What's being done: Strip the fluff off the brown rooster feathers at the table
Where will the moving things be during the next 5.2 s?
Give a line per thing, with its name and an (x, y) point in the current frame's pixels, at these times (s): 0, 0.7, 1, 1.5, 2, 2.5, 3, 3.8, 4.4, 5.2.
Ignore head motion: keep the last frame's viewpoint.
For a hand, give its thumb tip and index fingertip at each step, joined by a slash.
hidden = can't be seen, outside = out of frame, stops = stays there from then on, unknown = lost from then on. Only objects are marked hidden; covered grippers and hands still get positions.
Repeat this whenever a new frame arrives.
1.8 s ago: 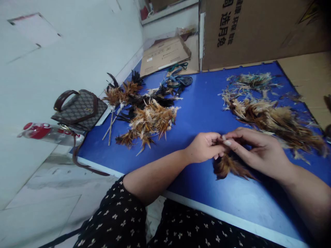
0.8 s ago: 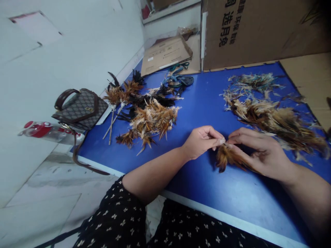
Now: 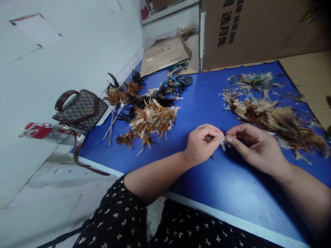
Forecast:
small bunch of reddish-brown feathers: (217, 140) (222, 141) (222, 140) (219, 141) (221, 145) (218, 149) (215, 154) (213, 153) (215, 149) (232, 162)
left hand: (224, 137)/(218, 139) (225, 139)/(222, 144) (223, 138)/(221, 143) (223, 138)/(219, 143) (222, 143)/(219, 149) (229, 140)/(220, 139) (231, 144)/(220, 143) (225, 145)/(218, 144) (229, 140)/(223, 136) (232, 146)/(221, 139)
right hand: (225, 140)/(228, 138) (227, 139)/(227, 140) (231, 138)/(229, 131) (231, 133)/(231, 135) (229, 136)/(228, 136) (233, 134)/(233, 141) (225, 146)/(230, 154) (224, 146)/(231, 154) (220, 148)/(223, 147) (227, 140)/(224, 143)

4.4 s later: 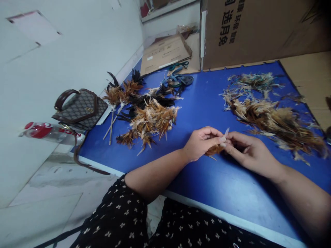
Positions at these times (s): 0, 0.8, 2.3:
small bunch of reddish-brown feathers: (215, 149) (231, 163) (232, 163)
left hand: (229, 141)/(223, 137) (232, 147)/(221, 140) (231, 145)/(221, 145)
right hand: (220, 149)/(223, 148) (227, 142)/(224, 143) (229, 143)/(224, 141)

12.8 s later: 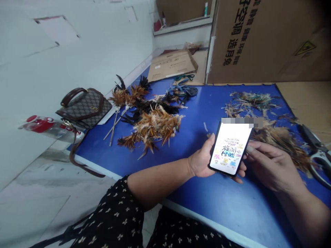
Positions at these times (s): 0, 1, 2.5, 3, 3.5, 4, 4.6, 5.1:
black smartphone: (231, 147) (232, 147) hidden outside outside outside stops
left hand: (207, 130)/(245, 157) (209, 129)/(244, 158) (226, 150)/(249, 156) (226, 151)/(250, 159) (228, 153)/(251, 158) (234, 162)/(253, 162) (229, 141)/(237, 141) (246, 126)/(242, 123)

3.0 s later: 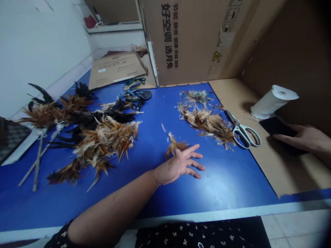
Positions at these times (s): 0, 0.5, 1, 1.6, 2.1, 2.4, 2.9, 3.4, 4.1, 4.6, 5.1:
thin tuft of tan feathers with pale fluff: hidden hidden hidden hidden (204, 113) (199, 126) (196, 136) (185, 136) (194, 140) (194, 144) (193, 143)
handful of brown feathers with pale quills: hidden hidden hidden hidden hidden hidden hidden (214, 125) (208, 131) (209, 133) hidden
left hand: (177, 146)/(199, 145) (178, 147)/(200, 144) (184, 154)/(201, 147) (174, 138)/(184, 134) (187, 120)/(185, 117) (200, 119)/(199, 121) (200, 127)/(194, 131) (188, 127)/(187, 134) (199, 137)/(196, 142) (200, 140)/(198, 144) (197, 136)/(196, 139)
right hand: (269, 132)/(282, 127) (238, 121)/(236, 119) (206, 108)/(211, 112) (206, 107)/(210, 112) (209, 99)/(209, 97) (204, 105)/(204, 104) (196, 125)/(196, 128) (207, 117)/(213, 121) (195, 135)/(196, 134) (196, 135)/(195, 135) unknown

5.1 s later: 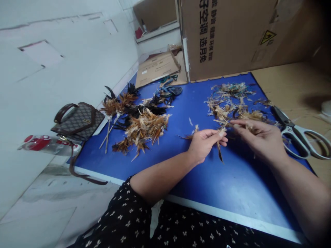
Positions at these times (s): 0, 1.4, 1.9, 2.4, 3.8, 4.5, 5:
thin tuft of tan feathers with pale fluff: (221, 139) (222, 129) (217, 128) (216, 128) (220, 126) (217, 131) (222, 139)
handful of brown feathers with pale quills: hidden (241, 137) (246, 129) (243, 133) hidden (232, 139) (241, 136)
left hand: (228, 132)/(225, 136) (225, 125)/(223, 127) (214, 118)/(214, 120) (215, 119)/(215, 121) (217, 122)/(215, 124) (220, 125)/(216, 128) (230, 136)/(223, 136)

